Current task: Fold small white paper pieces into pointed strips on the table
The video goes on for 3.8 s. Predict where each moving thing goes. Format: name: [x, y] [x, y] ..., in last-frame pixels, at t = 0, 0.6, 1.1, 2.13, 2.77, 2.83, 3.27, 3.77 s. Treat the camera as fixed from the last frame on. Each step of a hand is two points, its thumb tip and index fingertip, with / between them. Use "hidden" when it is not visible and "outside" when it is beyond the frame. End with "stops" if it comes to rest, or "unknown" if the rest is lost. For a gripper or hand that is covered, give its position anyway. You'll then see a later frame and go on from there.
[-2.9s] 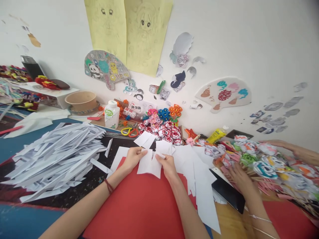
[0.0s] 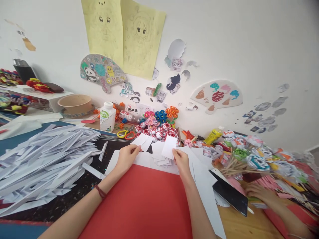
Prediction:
thin stack of white paper pieces: [143, 141] [143, 141] [147, 142] [152, 142] hidden hidden hidden hidden
thick stack of white paper pieces: [160, 155] [160, 155] [160, 155] [161, 154] [162, 156] [163, 156] [181, 148] [175, 149]
left hand: [139, 146]/[141, 151] [137, 148]/[138, 144] [146, 145]/[141, 139] [150, 140]/[150, 141] [159, 148]/[161, 145] [160, 148]/[162, 144] [156, 149]/[159, 145] [162, 152]/[169, 144]

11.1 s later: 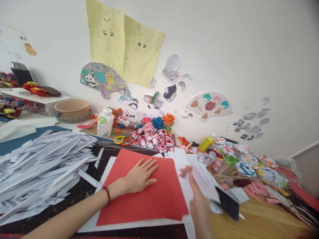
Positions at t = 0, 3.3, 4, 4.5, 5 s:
thick stack of white paper pieces: [204, 183] hidden [191, 164] [193, 164] [194, 165]
large red paper sheet: [144, 187] [135, 187] [139, 192] stops
left hand: [156, 180]/[160, 165] [147, 166]/[144, 157] [151, 164]/[149, 156] [151, 163]/[148, 157] [151, 161]/[150, 151]

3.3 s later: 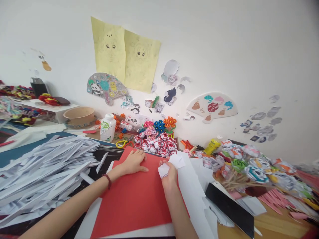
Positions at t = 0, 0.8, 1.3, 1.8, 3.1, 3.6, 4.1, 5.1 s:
thick stack of white paper pieces: hidden [193, 168] [195, 169] [197, 169] hidden hidden hidden [185, 213]
large red paper sheet: [135, 193] [140, 198] [139, 197] [138, 197] [156, 196] [151, 199] [151, 199] [157, 199]
left hand: [148, 170]/[144, 162] [151, 169]/[149, 160] [152, 168]/[149, 161] [151, 165]/[151, 156] [167, 159]/[168, 158] [155, 189]/[153, 174] [156, 178]/[154, 170] [156, 166]/[153, 157]

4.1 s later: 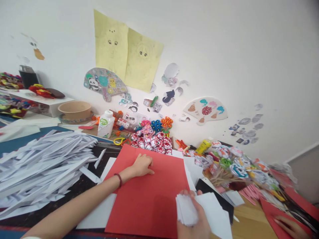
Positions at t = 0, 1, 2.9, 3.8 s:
thick stack of white paper pieces: hidden [179, 203] [211, 224] [209, 228]
large red paper sheet: [151, 191] [156, 190] [167, 202] [167, 202]
large red paper sheet: hidden [119, 178] [125, 204] [126, 206]
left hand: [153, 173]/[151, 166] [152, 162]/[150, 154] [143, 190]/[142, 175] [157, 176]/[157, 173]

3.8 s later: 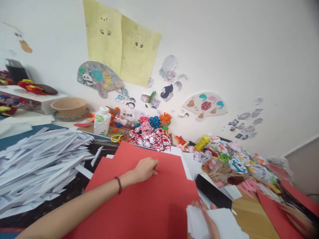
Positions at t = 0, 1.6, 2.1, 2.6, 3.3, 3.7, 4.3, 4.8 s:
thick stack of white paper pieces: [207, 224] hidden hidden [176, 186] [178, 189] [180, 190] [182, 190] [184, 189]
large red paper sheet: [125, 202] [114, 201] [121, 192] [119, 191] [117, 197] [119, 195] [117, 197] [119, 198]
left hand: [156, 173]/[155, 169] [127, 160]/[129, 163] [121, 148]/[118, 146] [121, 144]/[116, 145] [129, 150]/[123, 154] [131, 149]/[122, 154] [138, 151]/[131, 157] [140, 151]/[137, 157]

